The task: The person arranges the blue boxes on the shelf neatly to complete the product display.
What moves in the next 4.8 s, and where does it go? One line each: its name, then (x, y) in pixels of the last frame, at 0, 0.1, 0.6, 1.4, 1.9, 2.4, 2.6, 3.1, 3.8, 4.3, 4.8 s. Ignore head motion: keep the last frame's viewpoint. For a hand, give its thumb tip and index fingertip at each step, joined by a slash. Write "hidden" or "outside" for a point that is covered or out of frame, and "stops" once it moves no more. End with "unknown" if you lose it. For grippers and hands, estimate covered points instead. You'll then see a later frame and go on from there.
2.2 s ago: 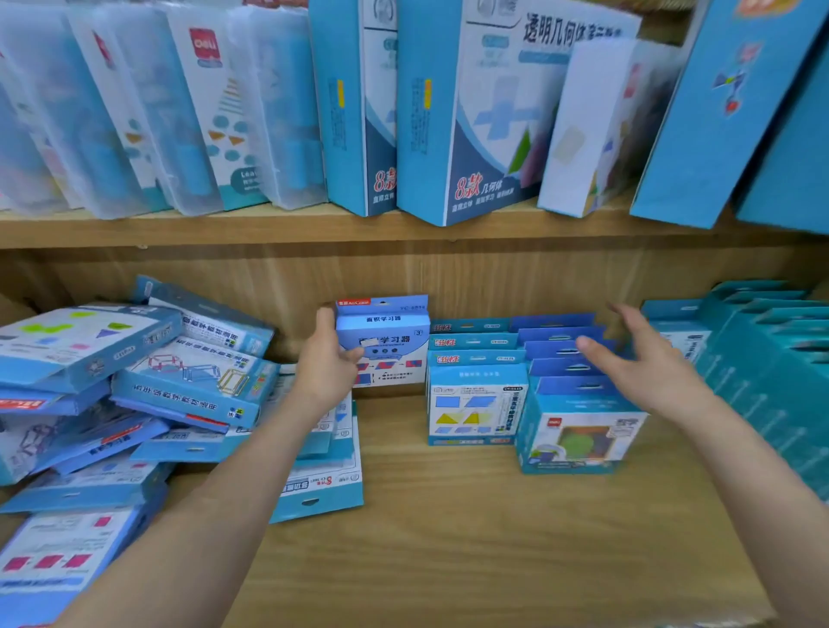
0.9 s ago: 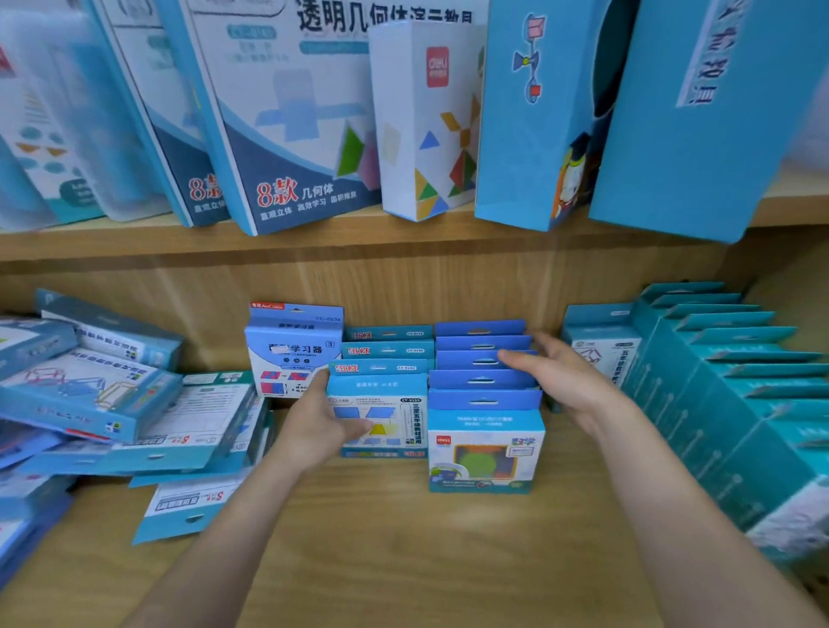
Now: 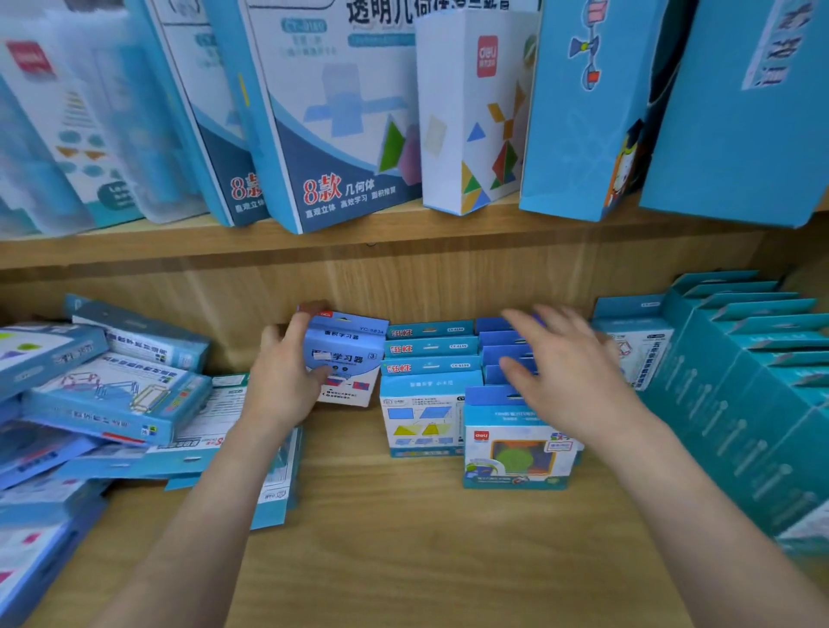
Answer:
row of teal boxes with purple hang tabs: (518, 421) (518, 422) (520, 420) (521, 414) (531, 414) (531, 413) (532, 413) (532, 412) (556, 404) stops
blue box with colorful flat shapes: (41, 354) (41, 354) (41, 354) (41, 354) (41, 354) (41, 354) (41, 354) (41, 354) (41, 354) (41, 354) (8, 361)
left hand: (331, 369)/(318, 312) (324, 358)/(311, 315) (321, 371)/(316, 331) (498, 462)/(465, 414) (524, 458)/(493, 424) (524, 459)/(494, 419) (486, 463)/(438, 402) (443, 422)/(399, 384) (318, 453)/(319, 417) outside outside
right hand: (503, 353)/(504, 305) (475, 365)/(468, 321) (465, 374)/(460, 338) (572, 415)/(588, 375) (566, 424)/(565, 387) (579, 430)/(567, 398) (574, 422)/(574, 375) (547, 417)/(576, 348) (461, 405)/(470, 340) (132, 446)/(140, 386) outside

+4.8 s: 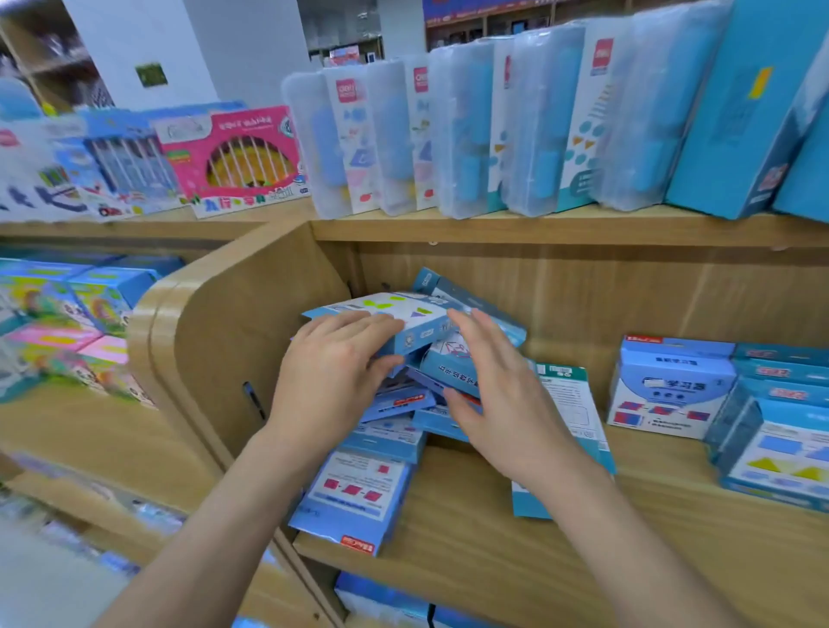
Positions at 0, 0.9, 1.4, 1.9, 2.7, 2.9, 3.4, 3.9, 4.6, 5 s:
blue box with colorful flat shapes: (389, 317) (471, 378) (525, 488) (766, 541) (790, 502) (802, 494) outside (815, 475) (606, 328) (595, 320)
teal and white function-ruler box: (566, 408) (566, 408) (566, 408) (566, 408) (566, 408) (566, 408) (566, 408) (572, 419) (558, 478) (545, 478)
flat teal box with green shapes and blue parallelogram: (560, 436) (560, 436) (560, 436) (560, 436) (560, 436) (560, 436) hidden hidden (584, 489) (578, 489)
flat teal and white box: (551, 495) (551, 495) (551, 495) (551, 495) (551, 495) (551, 495) (551, 495) (551, 495) (604, 508) (605, 509)
left hand: (395, 357)/(393, 325) (362, 369)/(378, 362) (498, 546)/(476, 491) (713, 545)/(701, 498) (737, 544)/(726, 488) (737, 530)/(728, 472) (680, 507)/(727, 452) (615, 456)/(599, 421) (609, 439)/(599, 409) (599, 446)/(598, 419)
right hand: (443, 383)/(449, 306) (526, 386)/(507, 374) (575, 496)/(568, 430) (815, 552)/outside outside outside outside (804, 469)/(777, 385) (618, 336)/(636, 294) (613, 322)/(634, 282)

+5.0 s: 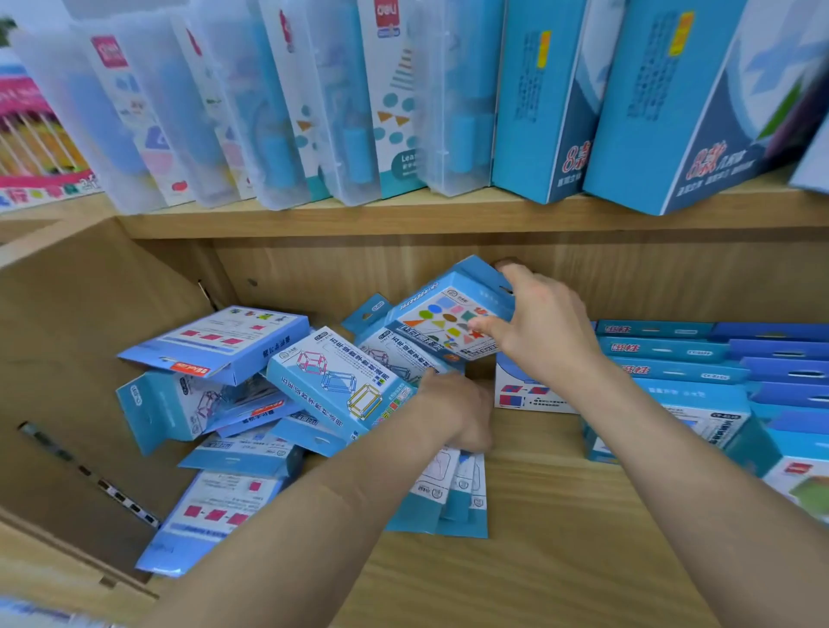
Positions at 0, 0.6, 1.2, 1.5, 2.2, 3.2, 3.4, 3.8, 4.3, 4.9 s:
blue box with colorful flat shapes: (453, 312) (476, 300) (482, 304) (467, 307) (440, 356) stops
blue box with wireframe cuboids: (395, 344) (417, 359) (412, 358) (386, 329) (365, 331) (545, 378) (618, 415) (650, 486) (776, 562) outside
teal and white function-ruler box: (421, 477) (407, 455) stops
flat teal and white box: (469, 505) (448, 541) stops
left hand: (476, 437)/(482, 406) (391, 325)/(417, 325) (387, 349)/(396, 328) (326, 314)/(385, 298) (320, 327)/(370, 306) (456, 308)/(448, 236) (531, 387)/(532, 339) (569, 486)/(581, 440) (679, 564)/(721, 523) outside
right hand: (469, 314)/(492, 269) (482, 300)/(517, 262) (491, 302)/(526, 272) (471, 305)/(498, 275) (482, 376)/(446, 339) (564, 377)/(556, 337) (651, 427)/(607, 358) (651, 505)/(665, 446) (759, 586)/(794, 473) outside

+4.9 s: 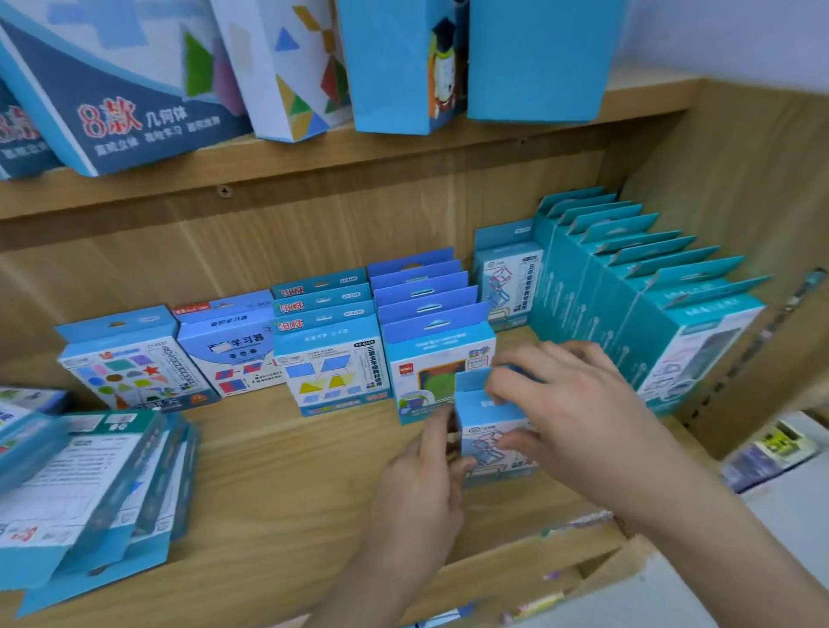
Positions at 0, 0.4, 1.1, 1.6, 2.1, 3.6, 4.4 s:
blue box with wireframe cuboids: (499, 427) (574, 324) (518, 285) (523, 285) stops
teal and white function-ruler box: (58, 492) (58, 492) (58, 492) (58, 492) (58, 492) (58, 492) (77, 446)
left hand: (463, 463)/(462, 404) (484, 378)/(479, 343) (469, 346)/(461, 314) (519, 270)/(501, 235) (517, 281)/(498, 247) (254, 465)/(266, 427) outside
right hand: (504, 464)/(498, 400) (562, 342)/(567, 263) (527, 265)/(508, 234) (539, 279)/(524, 288) (531, 278)/(549, 271) (379, 378)/(399, 314) (35, 478)/(37, 413)

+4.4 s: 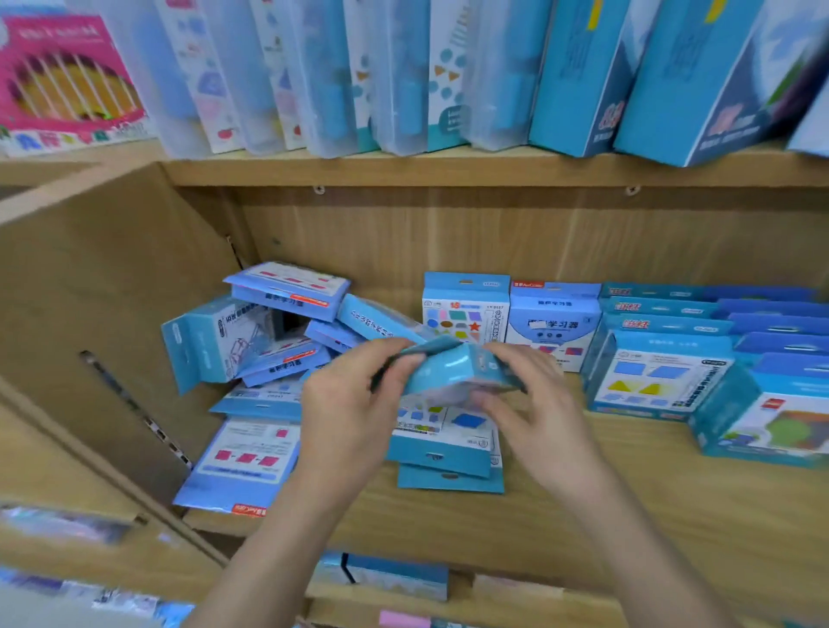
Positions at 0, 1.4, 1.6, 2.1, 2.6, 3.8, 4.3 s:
blue box with wireframe cuboids: (382, 324) (414, 332) (451, 328) (586, 481) (578, 485) stops
teal and white function-ruler box: (451, 372) (615, 429) (640, 425) outside (820, 401) (392, 251) (396, 244)
lavender area-learning box: (289, 287) (289, 287) (289, 287) (289, 287) (289, 287) (286, 291) (292, 309)
lavender area-learning box: (334, 337) (334, 337) (334, 337) (334, 337) (334, 337) (343, 341) (336, 356)
left hand: (410, 349)/(414, 344) (396, 375)/(435, 333) (420, 359)/(465, 332) (584, 529)/(611, 527) (654, 431)/(667, 396) (365, 375)/(384, 352) (362, 398)/(381, 370)
right hand: (471, 390)/(479, 340) (619, 446)/(644, 406) (644, 443)/(671, 403) outside outside (435, 257)/(440, 249) (434, 251)/(445, 236)

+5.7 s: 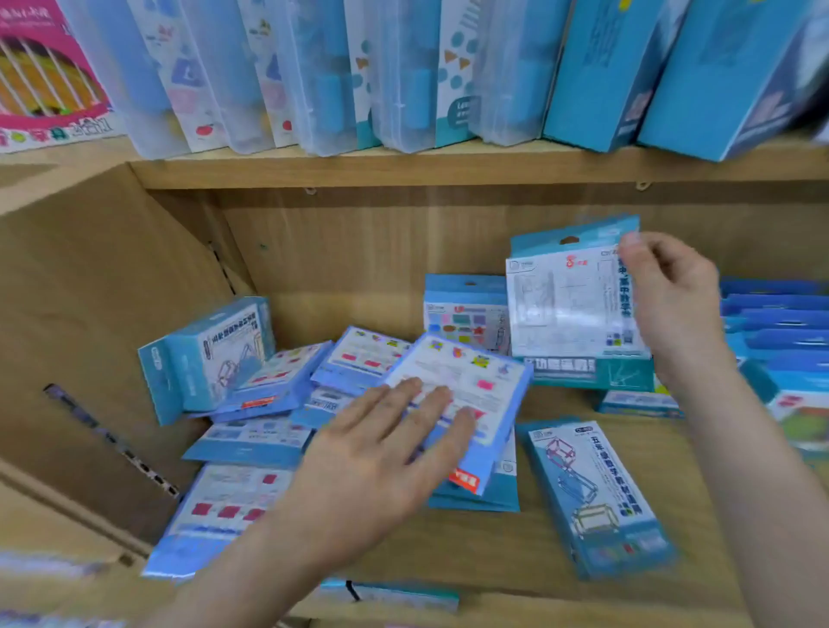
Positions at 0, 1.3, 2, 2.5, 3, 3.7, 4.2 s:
teal and white function-ruler box: (579, 306) (673, 351) (457, 285) (369, 289) (381, 319) (389, 319) (382, 316)
lavender area-learning box: (453, 404) (448, 464) stops
lavender area-learning box: (363, 360) (502, 426) (529, 466) (516, 452) stops
left hand: (430, 431)/(457, 410) (461, 469)/(485, 432) (482, 591)/(517, 463) (340, 284)/(315, 252) (363, 304)/(339, 267) (402, 314)/(394, 282) (422, 329)/(409, 285)
right hand: (628, 229)/(612, 246) (782, 336)/(754, 330) (506, 234)/(497, 225) (403, 279)/(411, 262) (482, 294)/(470, 277) (522, 344)/(546, 320) (529, 344)/(543, 317)

